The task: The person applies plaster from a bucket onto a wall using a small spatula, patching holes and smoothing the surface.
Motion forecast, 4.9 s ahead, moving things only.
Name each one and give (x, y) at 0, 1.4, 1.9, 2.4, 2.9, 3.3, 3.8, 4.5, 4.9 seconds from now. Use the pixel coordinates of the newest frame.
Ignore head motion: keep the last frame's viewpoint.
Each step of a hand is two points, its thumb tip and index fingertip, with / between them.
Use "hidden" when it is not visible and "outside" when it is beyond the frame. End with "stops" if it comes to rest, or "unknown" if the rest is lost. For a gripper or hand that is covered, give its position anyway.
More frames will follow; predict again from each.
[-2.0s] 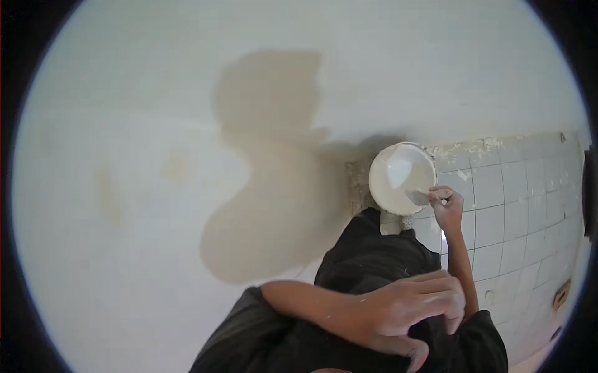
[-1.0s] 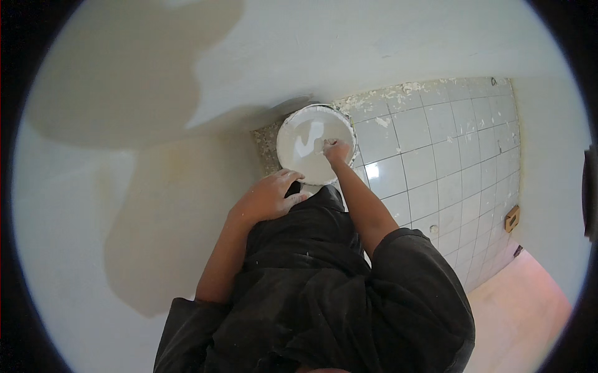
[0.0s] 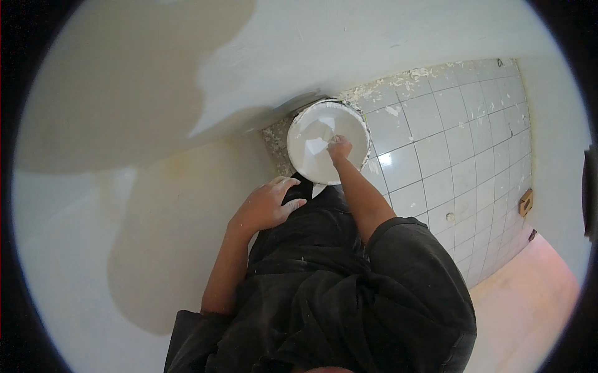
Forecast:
flat paintbrush coated in white: (330, 138) (340, 150) (353, 148) (358, 151) (359, 151) (360, 157) (376, 156) (374, 173) (379, 168)
right hand: (332, 138)/(333, 136) (345, 163)/(349, 161) (359, 167)/(361, 163) (366, 169)/(368, 166) (367, 169)/(370, 166) (368, 170)/(371, 167) (377, 162)/(379, 163) (390, 195)/(387, 204) (386, 208)/(378, 196)

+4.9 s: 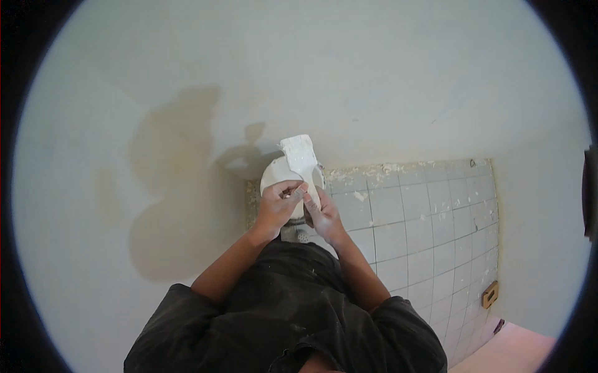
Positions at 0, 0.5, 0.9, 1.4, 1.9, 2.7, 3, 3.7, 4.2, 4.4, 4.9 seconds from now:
flat paintbrush coated in white: (304, 163) (307, 132) (345, 115) (404, 40) hidden outside (358, 112) (341, 155) (363, 119) (362, 120) (351, 123)
left hand: (305, 187)/(306, 187) (304, 161)/(307, 162) (292, 154)/(297, 149) outside unknown
right hand: (304, 195)/(301, 190) (311, 171)/(306, 165) (350, 152)/(342, 146) (439, 79)/(430, 63) unknown

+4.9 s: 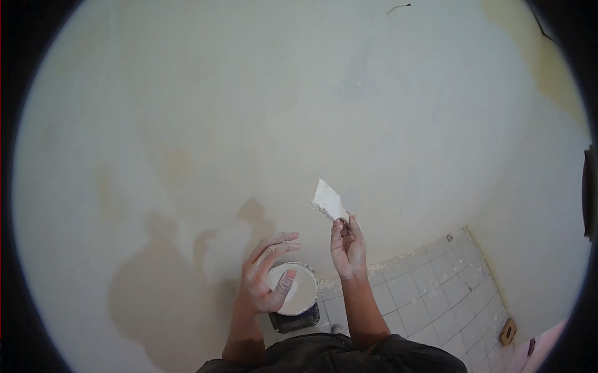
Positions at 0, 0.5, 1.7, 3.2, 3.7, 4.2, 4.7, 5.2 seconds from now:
flat paintbrush coated in white: (334, 207) (329, 202) (493, 68) (350, 22) (346, 2) outside (339, 73) (340, 3)
left hand: (296, 269)/(295, 247) (320, 263)/(322, 244) (453, 342)/(478, 313) (378, 289)/(392, 263) (374, 283)/(383, 261) (366, 287)/(375, 263) (372, 282)/(382, 260) (350, 292)/(358, 271)
right hand: (353, 218)/(347, 213) (352, 209)/(343, 204) (518, 84)/(502, 67) (361, 29)/(348, 18) (356, 5)/outside outside (355, 81)/(342, 74) (352, 5)/outside

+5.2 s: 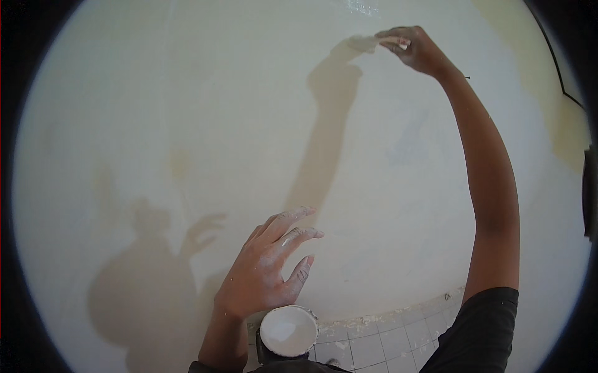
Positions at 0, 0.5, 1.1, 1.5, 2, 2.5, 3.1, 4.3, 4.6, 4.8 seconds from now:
flat paintbrush coated in white: (376, 42) (372, 14) (355, 90) (369, 10) (356, 54) (361, 88) (379, 16) (363, 11) (353, 76) (376, 59)
left hand: (304, 261)/(317, 238) (309, 265)/(321, 240) (313, 266)/(325, 243) (313, 266)/(325, 242) (311, 267)/(322, 242) (310, 266)/(323, 241) (308, 266)/(318, 243) (308, 262)/(320, 231) (327, 236)/(346, 181) (331, 206)/(350, 144)
right hand: (385, 44)/(377, 35) (382, 16)/(375, 10) (366, 91)/(356, 85) (376, 13)/(370, 5) (368, 59)/(359, 51) (372, 87)/(362, 81) (389, 25)/(380, 16) (373, 17)/(366, 10) (368, 85)/(359, 80) (388, 59)/(377, 54)

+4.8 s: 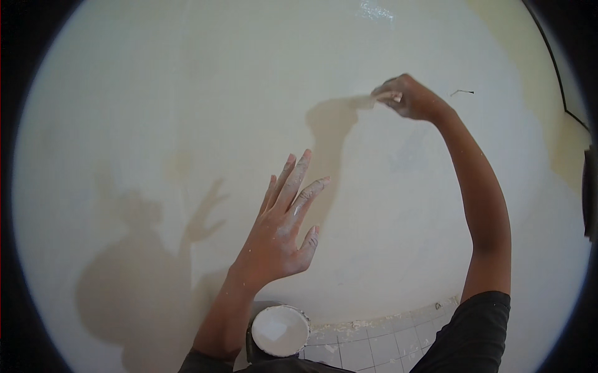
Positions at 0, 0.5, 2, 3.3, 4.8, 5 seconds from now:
flat paintbrush coated in white: (374, 99) (385, 25) (333, 216) (288, 331) (278, 328) (279, 326)
right hand: (385, 100)/(375, 94) (391, 33)/(386, 25) (340, 224)/(333, 216) (287, 329)/(289, 330) (283, 326)/(280, 327) (285, 324)/(281, 325)

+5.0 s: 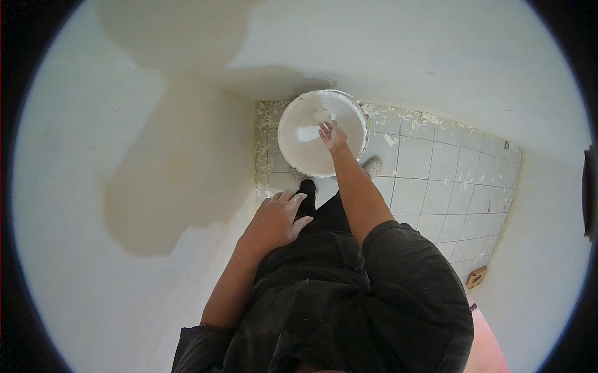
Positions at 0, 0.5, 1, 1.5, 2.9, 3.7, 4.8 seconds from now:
flat paintbrush coated in white: (325, 121) (297, 145) (296, 140) (315, 161) hidden hidden hidden
right hand: (333, 119)/(328, 119) (302, 149)/(301, 144) (299, 145)/(296, 140) (314, 154)/(313, 153) unknown

